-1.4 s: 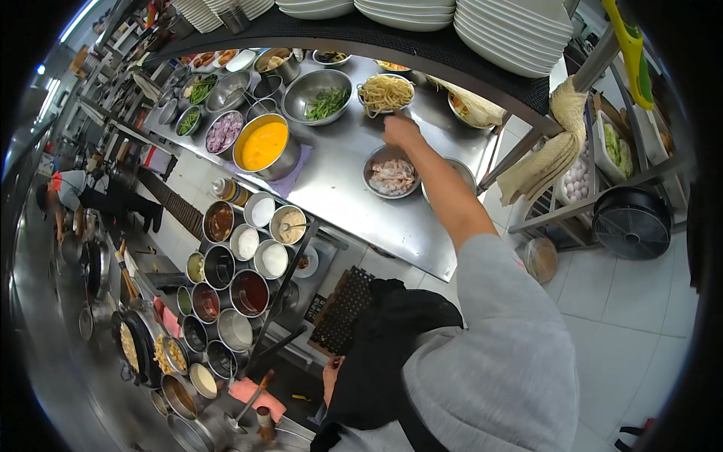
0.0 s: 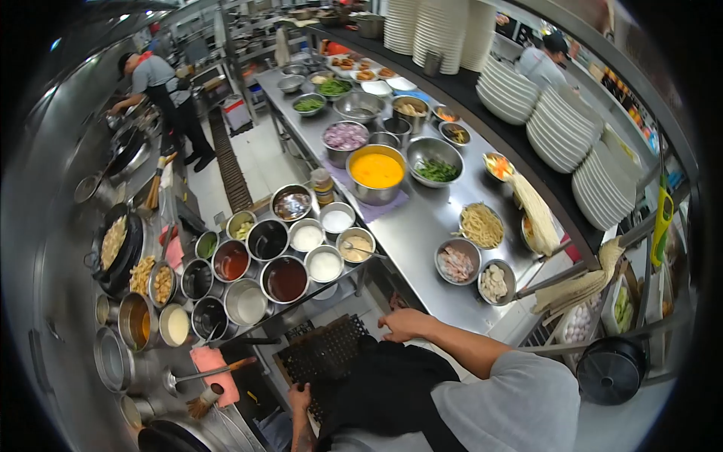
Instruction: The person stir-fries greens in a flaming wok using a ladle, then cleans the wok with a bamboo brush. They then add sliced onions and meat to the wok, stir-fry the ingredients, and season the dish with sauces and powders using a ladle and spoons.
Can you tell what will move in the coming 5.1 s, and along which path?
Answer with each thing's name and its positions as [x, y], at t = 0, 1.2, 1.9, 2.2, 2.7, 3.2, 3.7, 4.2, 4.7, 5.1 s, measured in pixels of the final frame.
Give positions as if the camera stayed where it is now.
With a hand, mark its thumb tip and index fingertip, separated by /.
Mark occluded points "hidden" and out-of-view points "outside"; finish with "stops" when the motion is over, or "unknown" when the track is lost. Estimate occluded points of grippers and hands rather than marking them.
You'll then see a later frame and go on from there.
long steel ladle with wooden grip: [201, 375] [169, 373] [145, 323] [130, 333] [161, 431] [131, 342] [197, 382] [206, 383] stops
handful of sliced red onion: hidden hidden hidden hidden hidden hidden hidden hidden [337, 145] [357, 117]
left hand: [309, 383]/[298, 383] [206, 410]/[205, 393] outside outside outside outside [258, 411]/[252, 408] [308, 391]/[304, 393] [301, 386]/[301, 387] [301, 387]/[301, 390]
right hand: [384, 339]/[382, 326] [221, 423]/[228, 418] [159, 352]/[164, 356] [147, 372]/[150, 375] [182, 451]/[185, 450] [161, 373]/[163, 363] [236, 382]/[234, 377] [313, 142]/[317, 139] [336, 132]/[335, 126] [356, 102]/[354, 105]

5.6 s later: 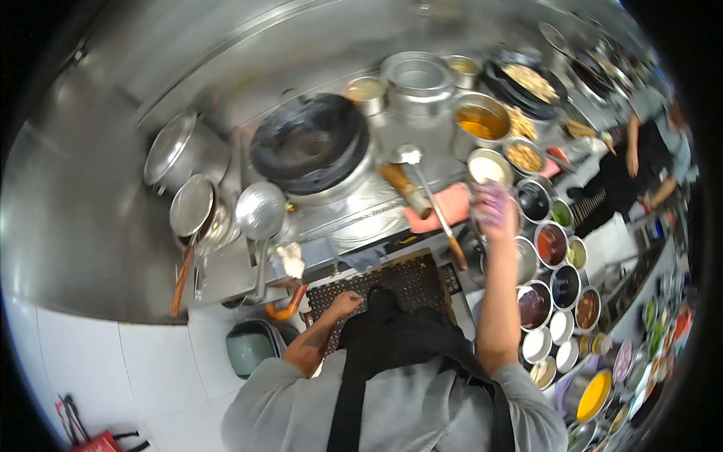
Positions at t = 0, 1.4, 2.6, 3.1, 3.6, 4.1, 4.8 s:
long steel ladle with wooden grip: [430, 198] [387, 152] [379, 129] [441, 206] [438, 218] stops
steel bowl for raw meat: outside outside outside outside outside outside [371, 185]
steel bowl for white slices: outside outside outside outside outside outside [475, 356]
handful of sliced red onion: [490, 206] [314, 138] stops
left hand: [362, 299]/[358, 298] [311, 247]/[310, 226] [316, 251]/[308, 237] [424, 268]/[437, 251] [447, 348]/[468, 339] outside/[483, 451] [351, 212]/[341, 218]
right hand: [501, 184]/[495, 184] [411, 224]/[418, 222] [387, 185]/[397, 177] [459, 253]/[462, 247] [428, 419]/[432, 416] outside [454, 380]/[459, 370]

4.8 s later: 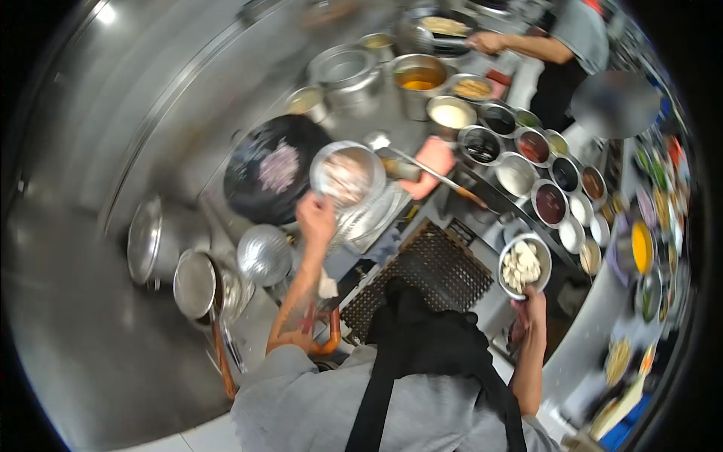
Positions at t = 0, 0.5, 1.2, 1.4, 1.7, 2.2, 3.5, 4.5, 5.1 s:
long steel ladle with wooden grip: [425, 168] [425, 168] [425, 168] [425, 168] [425, 168] [399, 165] [292, 165] [309, 151] [550, 153]
black wok: [276, 168] [276, 168] [276, 168] [276, 168] [276, 168] [276, 168] [266, 181] [255, 184] [265, 188]
steel bowl for raw meat: [347, 175] [210, 194] [342, 171] [527, 280] [576, 373] hidden hidden hidden hidden
steel bowl for white slices: [524, 266] [272, 146] [416, 152] [527, 275] [578, 372] hidden hidden hidden hidden
crumpled white cloth: [328, 286] [328, 286] [328, 286] [328, 286] [328, 286] [328, 286] [281, 203] [284, 205] [320, 279]
left hand: [344, 209]/[338, 220] [225, 209]/[225, 209] [318, 184]/[315, 190] [493, 252]/[502, 265] [482, 300]/[481, 296] [426, 285]/[420, 268] [274, 200]/[279, 194] [275, 202]/[277, 201] [316, 274]/[312, 287]
right hand: [524, 294]/[521, 284] [285, 150]/[292, 152] [451, 154]/[447, 139] [544, 269]/[547, 249] [589, 377]/[597, 378] [458, 216]/[461, 188] [342, 167]/[320, 157] [373, 170]/[353, 148] [557, 206]/[559, 206]

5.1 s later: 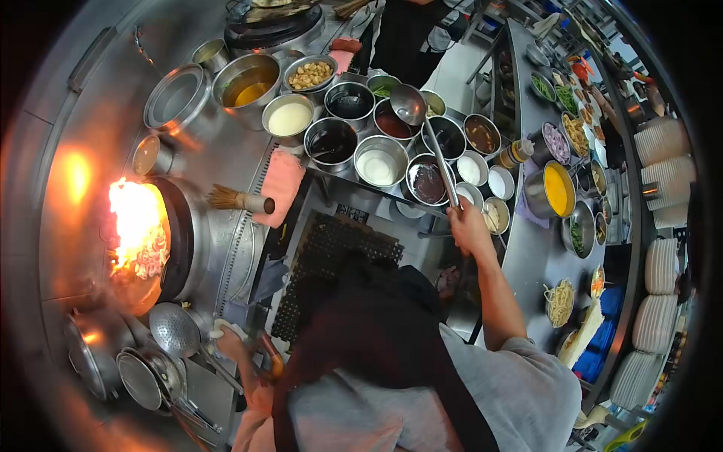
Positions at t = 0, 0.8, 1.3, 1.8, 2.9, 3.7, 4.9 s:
long steel ladle with wooden grip: [434, 145] [277, 157] [340, 248] [399, 202] [394, 252] [171, 229] [391, 201]
left hand: [221, 326]/[225, 336] [175, 290]/[155, 291] [169, 254]/[161, 254] [308, 307]/[303, 300] [312, 335]/[308, 329] [166, 259]/[161, 261] [289, 345]/[285, 340]
right hand: [450, 208]/[454, 205] [341, 228]/[336, 227] [380, 312]/[382, 309] [400, 222]/[408, 225] [421, 277]/[413, 277] [196, 268]/[202, 260] [397, 229]/[403, 228]

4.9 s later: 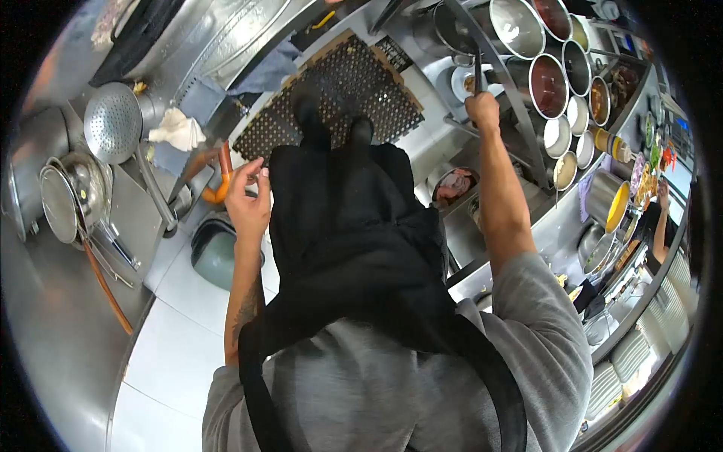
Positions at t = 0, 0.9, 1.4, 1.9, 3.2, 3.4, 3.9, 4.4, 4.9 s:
long steel ladle with wooden grip: [478, 68] [488, 95] [463, 103] hidden hidden [424, 3] [485, 76] [462, 65] [481, 95]
left hand: [266, 172]/[262, 162] [288, 154]/[288, 144] [283, 135]/[282, 124] [106, 24]/[99, 23] [118, 47]/[105, 35] [219, 154]/[211, 143] [265, 187]/[251, 168] [262, 201]/[252, 184] [275, 184]/[268, 165]
right hand: [471, 99]/[475, 102] [496, 144]/[486, 140] [540, 230]/[517, 215] outside/[210, 0] [270, 17]/[270, 7] [421, 166]/[425, 154] [476, 98]/[478, 109] [466, 85]/[460, 85] [486, 144]/[477, 136]

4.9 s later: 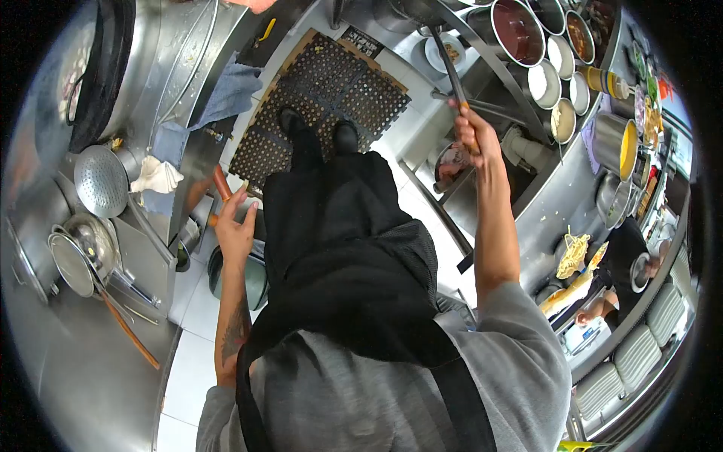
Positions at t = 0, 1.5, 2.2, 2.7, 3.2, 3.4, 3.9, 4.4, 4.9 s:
long steel ladle with wooden grip: [445, 59] hidden hidden hidden hidden hidden hidden outside hidden
left hand: [254, 205]/[244, 188] [68, 82]/[70, 85] [57, 119]/[50, 124] [271, 245]/[272, 245] [257, 241]/[258, 241] [262, 230]/[255, 230] [229, 189]/[236, 191] [275, 185]/[278, 189] [265, 185]/[267, 185]
right hand: [464, 110]/[454, 104] [74, 63]/[78, 49] unknown

